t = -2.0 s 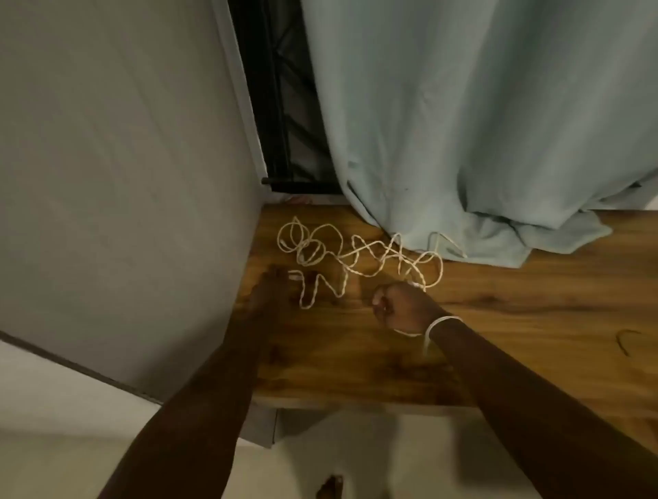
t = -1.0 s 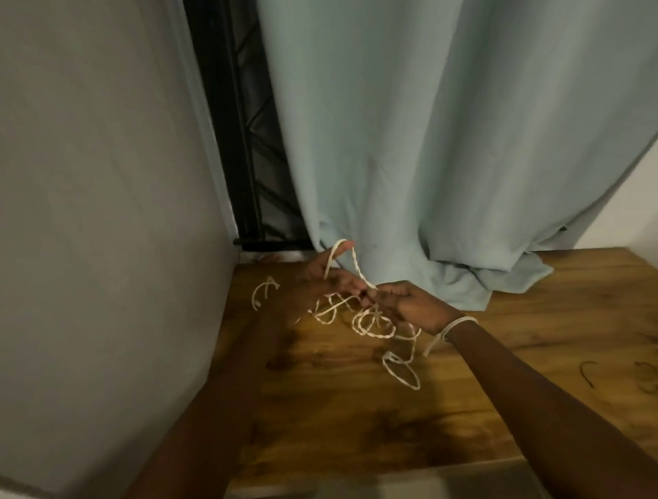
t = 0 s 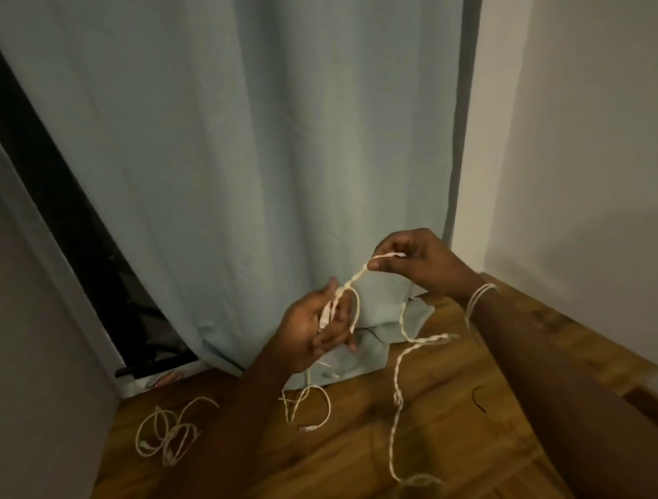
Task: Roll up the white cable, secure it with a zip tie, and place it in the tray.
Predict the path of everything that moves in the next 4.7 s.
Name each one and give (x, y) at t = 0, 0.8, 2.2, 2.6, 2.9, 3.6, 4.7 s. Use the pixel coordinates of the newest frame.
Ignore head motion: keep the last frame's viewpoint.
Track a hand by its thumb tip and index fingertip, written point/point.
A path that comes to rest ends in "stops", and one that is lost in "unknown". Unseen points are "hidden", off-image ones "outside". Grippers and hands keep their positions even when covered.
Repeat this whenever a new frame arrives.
twisted white cable: (403, 309) (373, 342) (368, 308) (333, 302) (353, 331) (279, 258) (309, 299)
left hand: (342, 282)/(356, 319) (332, 205)/(373, 211) (364, 305)/(375, 336) (326, 246)/(340, 259) (362, 328)/(353, 358) (304, 249)/(317, 250) (282, 263)/(312, 299)
right hand: (372, 265)/(372, 263) (334, 323)/(332, 330) (387, 274)/(397, 259) (336, 400)/(332, 404) (417, 319)/(404, 313) (336, 385)/(351, 408) (320, 279)/(308, 278)

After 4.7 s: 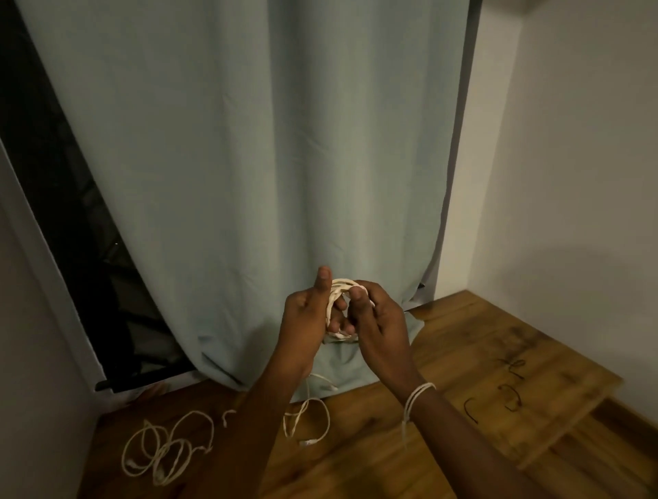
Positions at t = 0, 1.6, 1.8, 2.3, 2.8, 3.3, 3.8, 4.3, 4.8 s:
twisted white cable: (345, 307) (394, 331) (390, 324) (368, 301) (359, 287) (369, 290) (379, 294) (390, 298) (387, 298)
black zip tie: (467, 409) hidden (442, 360) (380, 300) (366, 281) (371, 274) (389, 278) (392, 271) (388, 269)
left hand: (325, 271)/(346, 307) (379, 316)/(389, 324) (375, 314)/(383, 321) (352, 293)/(352, 294) (339, 288)/(348, 291) (364, 281)/(368, 288) (381, 280)/(386, 278) (386, 274)/(392, 286) (382, 273)/(387, 275)
right hand: (358, 287)/(341, 287) (461, 391)/(457, 392) (431, 369)/(434, 370) (367, 309)/(374, 308) (362, 295)/(365, 289) (378, 289)/(376, 279) (394, 290)/(391, 283) (399, 285)/(396, 279) (392, 284)/(392, 276)

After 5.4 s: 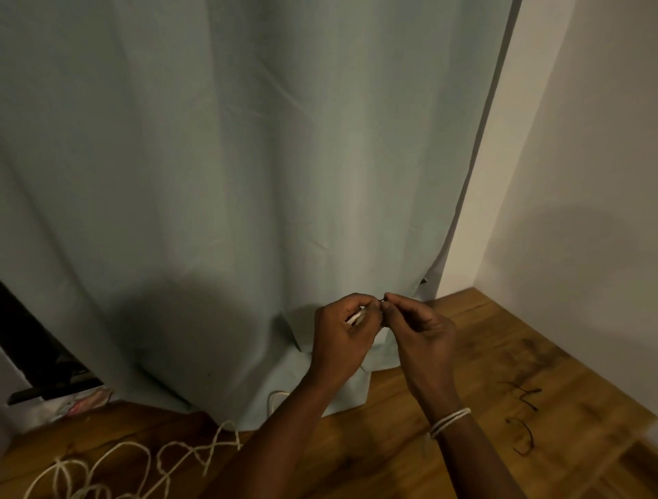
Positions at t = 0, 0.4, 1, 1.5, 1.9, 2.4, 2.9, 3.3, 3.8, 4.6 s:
twisted white cable: (358, 318) (363, 324) (363, 322) (361, 324) (365, 323) (371, 323) (373, 322) (372, 318) stops
black zip tie: (381, 301) (380, 303) (382, 304) (382, 306) (382, 303) (384, 301) (388, 300) (393, 300) stops
left hand: (379, 301)/(382, 303) (373, 302)/(382, 307) (375, 301)/(381, 309) (375, 302)/(381, 312) (374, 297)/(381, 308) (374, 292)/(380, 299) (378, 292)/(385, 301) (380, 289)/(386, 296) (387, 290)/(390, 298) (391, 294)/(391, 302)
right hand: (389, 309)/(388, 294) (387, 308)/(384, 296) (387, 312)/(385, 301) (385, 312)/(385, 302) (387, 309)/(385, 297) (388, 306)/(387, 294) (392, 306)/(391, 292) (392, 304)/(395, 298) (398, 306)/(401, 295) (404, 308)/(399, 295)

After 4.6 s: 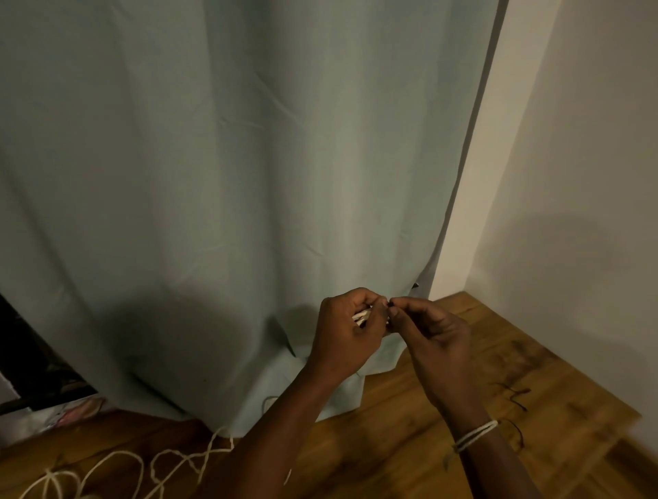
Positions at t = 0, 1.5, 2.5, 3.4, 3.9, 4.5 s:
twisted white cable: (363, 317) (363, 309) (373, 311) (377, 296) (380, 305) (370, 301)
black zip tie: (390, 305) (391, 298) (399, 297) (412, 278) (408, 281) (401, 284)
left hand: (384, 298)/(383, 305) (382, 291)/(385, 298) (388, 289)/(393, 297) (401, 273)/(401, 275) (394, 279)/(396, 282) (394, 277)/(392, 284)
right hand: (396, 311)/(391, 299) (396, 304)/(391, 292) (406, 302)/(402, 290) (422, 286)/(415, 273) (411, 289)/(415, 274) (397, 289)/(415, 279)

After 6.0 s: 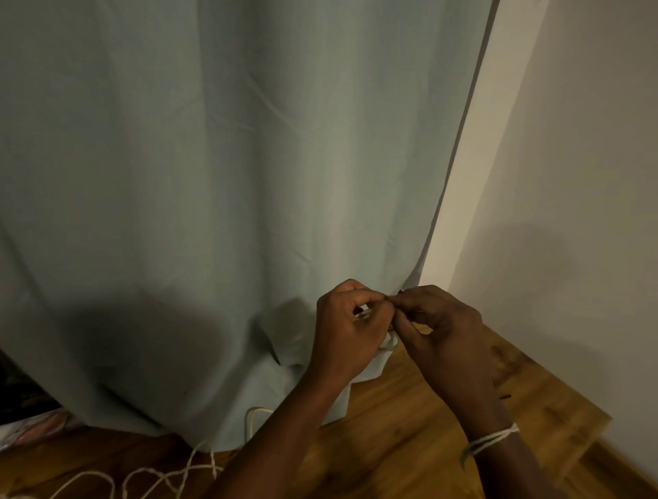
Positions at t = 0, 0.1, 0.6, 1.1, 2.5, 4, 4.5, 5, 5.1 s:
twisted white cable: (376, 327) (378, 330) (379, 339) (379, 345) (368, 346) (360, 350) (366, 332) (362, 337) (359, 337)
black zip tie: hidden hidden (392, 308) (393, 318) (383, 318) (377, 329) (385, 323) (380, 323) (378, 324)
left hand: (386, 297)/(391, 301) (388, 300)/(391, 300) (387, 304)/(386, 289) (387, 302)/(386, 295) (382, 303)/(375, 296) (376, 310)/(378, 317) (397, 339)/(387, 316) (379, 325)/(377, 325) (378, 326)/(376, 325)
right hand: (390, 312)/(384, 298) (388, 311)/(384, 298) (391, 315)/(403, 293) (394, 327)/(402, 301) (389, 313)/(381, 308) (385, 313)/(378, 317) (394, 308)/(380, 318) (386, 313)/(377, 327) (386, 315)/(377, 328)

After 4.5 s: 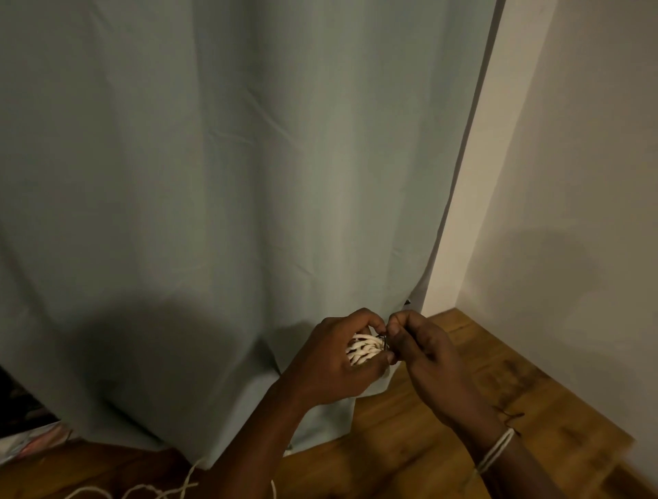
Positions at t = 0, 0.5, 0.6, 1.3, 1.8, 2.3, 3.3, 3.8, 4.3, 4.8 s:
twisted white cable: (365, 350) (362, 354) (358, 355) (356, 374) (351, 370) (360, 370) (373, 375) (373, 374) (376, 360) (427, 345)
black zip tie: (386, 340) (380, 340) (378, 340) (378, 353) (374, 360) (379, 345) (390, 348) (387, 343) (385, 338) (433, 338)
left hand: (397, 357)/(387, 333) (379, 342)/(378, 341) (377, 343)/(377, 341) (379, 355)/(377, 349) (378, 361)/(370, 361) (382, 349)/(373, 347) (389, 352)/(384, 347) (383, 342)/(388, 339) (380, 336)/(382, 324) (442, 345)/(433, 324)
right hand: (394, 324)/(380, 335) (386, 330)/(378, 343) (387, 331)/(377, 345) (374, 355)/(386, 372) (427, 337)/(432, 369) (382, 343)/(374, 340) (395, 340)/(387, 349) (396, 336)/(384, 348) (382, 371)/(380, 351) (437, 363)/(424, 354)

